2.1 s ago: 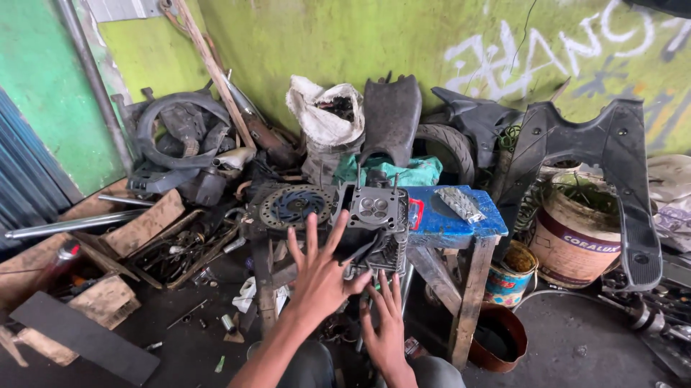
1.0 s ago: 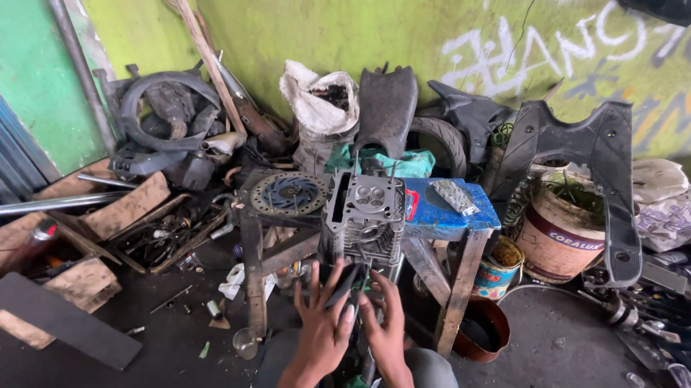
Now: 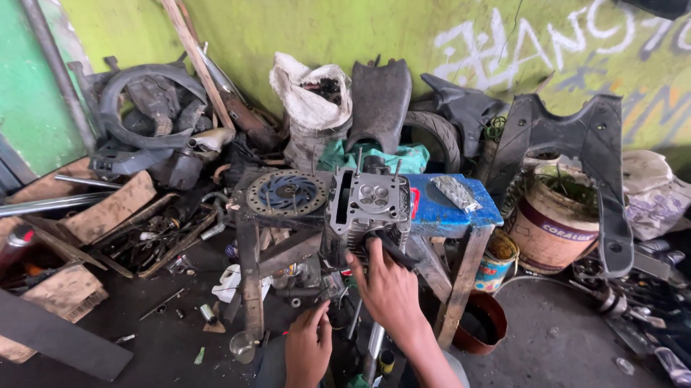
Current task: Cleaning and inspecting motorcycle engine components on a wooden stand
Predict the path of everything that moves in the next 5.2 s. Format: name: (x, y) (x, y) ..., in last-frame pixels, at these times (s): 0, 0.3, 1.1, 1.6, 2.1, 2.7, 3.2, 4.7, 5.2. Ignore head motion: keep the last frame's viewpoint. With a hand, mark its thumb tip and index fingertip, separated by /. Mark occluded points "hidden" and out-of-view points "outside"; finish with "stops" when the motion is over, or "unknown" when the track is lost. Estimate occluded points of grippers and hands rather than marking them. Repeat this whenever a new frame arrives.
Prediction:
black rag: (389, 248) (385, 247) (376, 245) (381, 249) (373, 248) (407, 275) (381, 247) (374, 254) (381, 252)
left hand: (326, 322)/(329, 303) (328, 326)/(330, 307) (332, 325)/(333, 309) (323, 324)/(324, 306) (342, 327)/(341, 317) (337, 325)/(337, 308) (337, 326)/(338, 311) (333, 330)/(334, 315) (332, 331)/(333, 317)
right hand: (352, 256)/(377, 252) (353, 257)/(375, 248) (393, 254)/(382, 243) (366, 259)/(379, 250) (389, 255)/(376, 237) (403, 273)/(418, 261) (383, 260)/(393, 240) (394, 283)/(382, 278) (410, 269)/(403, 255)

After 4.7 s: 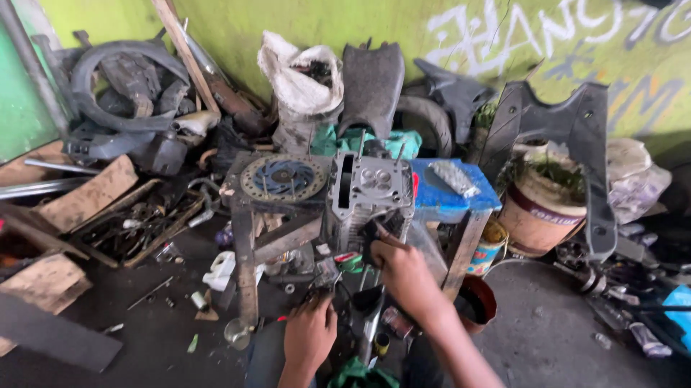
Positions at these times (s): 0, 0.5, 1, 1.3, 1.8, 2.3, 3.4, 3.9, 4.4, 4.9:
black rag: (373, 235) (379, 232) (363, 259) (370, 250) (372, 301) (364, 281) (389, 227) (385, 227) (393, 230) (397, 226)
left hand: (330, 311)/(331, 296) (329, 312)/(330, 298) (345, 308)/(339, 313) (346, 297)/(349, 276) (363, 296)/(358, 267) (346, 284)/(343, 263) (329, 284)/(335, 278) (323, 285)/(331, 277) (309, 285)/(315, 276) (318, 290)/(324, 281)
right hand: (394, 263)/(382, 258) (408, 250)/(401, 235) (385, 245)/(374, 249) (390, 240)/(397, 231) (397, 290)/(396, 275) (393, 282)/(383, 282) (383, 248)/(384, 223) (386, 234)/(392, 246) (402, 259)/(397, 223) (395, 245)/(397, 213)

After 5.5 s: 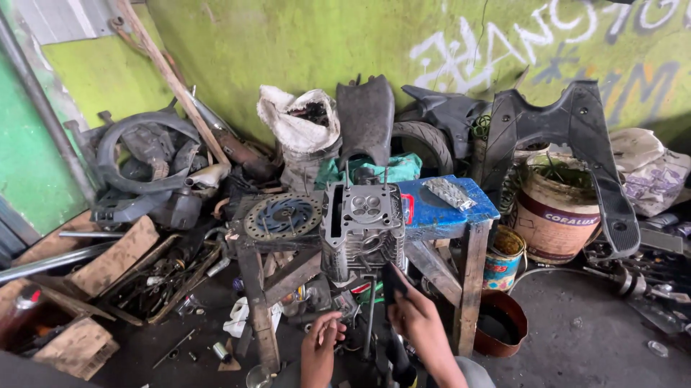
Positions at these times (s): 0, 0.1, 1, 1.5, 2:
black rag: (393, 286) (393, 275) (382, 265) (387, 283) (373, 288)
right hand: (401, 299)/(392, 278) (394, 298)/(387, 261) (391, 277)/(384, 252) (399, 259)/(408, 270) (386, 267)/(388, 256)

